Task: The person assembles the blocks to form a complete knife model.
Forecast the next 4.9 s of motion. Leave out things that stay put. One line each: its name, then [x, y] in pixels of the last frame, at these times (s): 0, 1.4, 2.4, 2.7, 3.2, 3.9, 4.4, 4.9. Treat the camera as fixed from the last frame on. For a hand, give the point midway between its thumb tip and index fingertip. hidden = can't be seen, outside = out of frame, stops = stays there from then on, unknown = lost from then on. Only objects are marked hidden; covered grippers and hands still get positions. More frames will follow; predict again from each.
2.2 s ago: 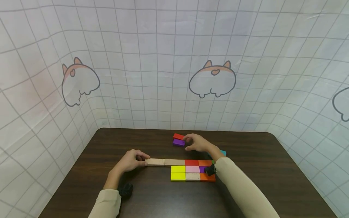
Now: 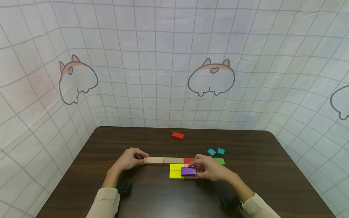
purple rectangular block: [189, 171] [182, 183] [178, 182] stops
right hand: [191, 169] [186, 181] [182, 180] [181, 180] [182, 179] [182, 145] [181, 136] [180, 135]

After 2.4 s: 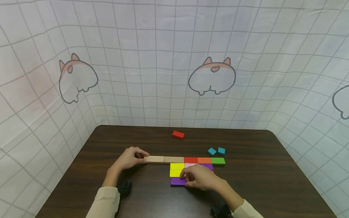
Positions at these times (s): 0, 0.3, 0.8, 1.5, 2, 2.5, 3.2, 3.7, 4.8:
red rectangular block: [178, 134] [178, 134] [178, 134] [178, 134] [178, 134] [179, 134] [180, 138] [183, 140] [193, 168]
right hand: [183, 179] [182, 179] [182, 179] [182, 144] [181, 135] [180, 134] [181, 137] [184, 139] [193, 167]

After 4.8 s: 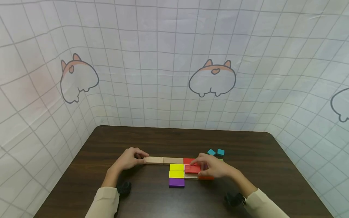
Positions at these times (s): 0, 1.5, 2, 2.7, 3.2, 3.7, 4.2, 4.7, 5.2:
red rectangular block: [193, 169] [195, 183] [195, 183] stops
right hand: [193, 168] [197, 181] [197, 181] [196, 181] [197, 177] [209, 154] [222, 147] [221, 149] [219, 151]

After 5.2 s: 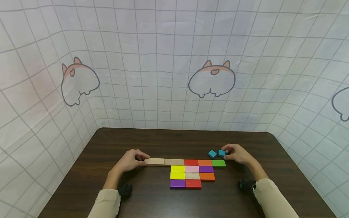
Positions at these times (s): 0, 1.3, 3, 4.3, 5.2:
small teal square block: [222, 153] [229, 156] [220, 171] [217, 169] [216, 169]
right hand: [220, 152] [227, 155] [219, 168] [216, 168] [216, 153]

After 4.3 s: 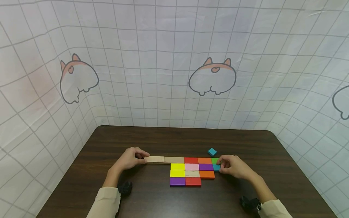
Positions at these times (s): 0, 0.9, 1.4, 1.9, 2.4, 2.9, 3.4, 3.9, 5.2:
small teal square block: [212, 151] [212, 151] [212, 151] [211, 152] [214, 150] [219, 160] [217, 173] [212, 180] [211, 182]
right hand: [216, 166] [216, 151] [211, 149] [211, 150] [213, 149] [218, 158] [216, 171] [212, 178] [212, 179]

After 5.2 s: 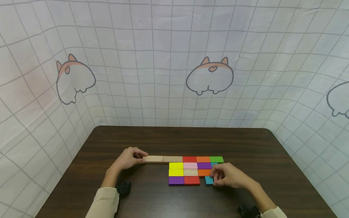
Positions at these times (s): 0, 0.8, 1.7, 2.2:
small teal square block: [209, 180] [204, 178] [201, 182] [201, 182]
right hand: [210, 178] [204, 176] [202, 175] unknown

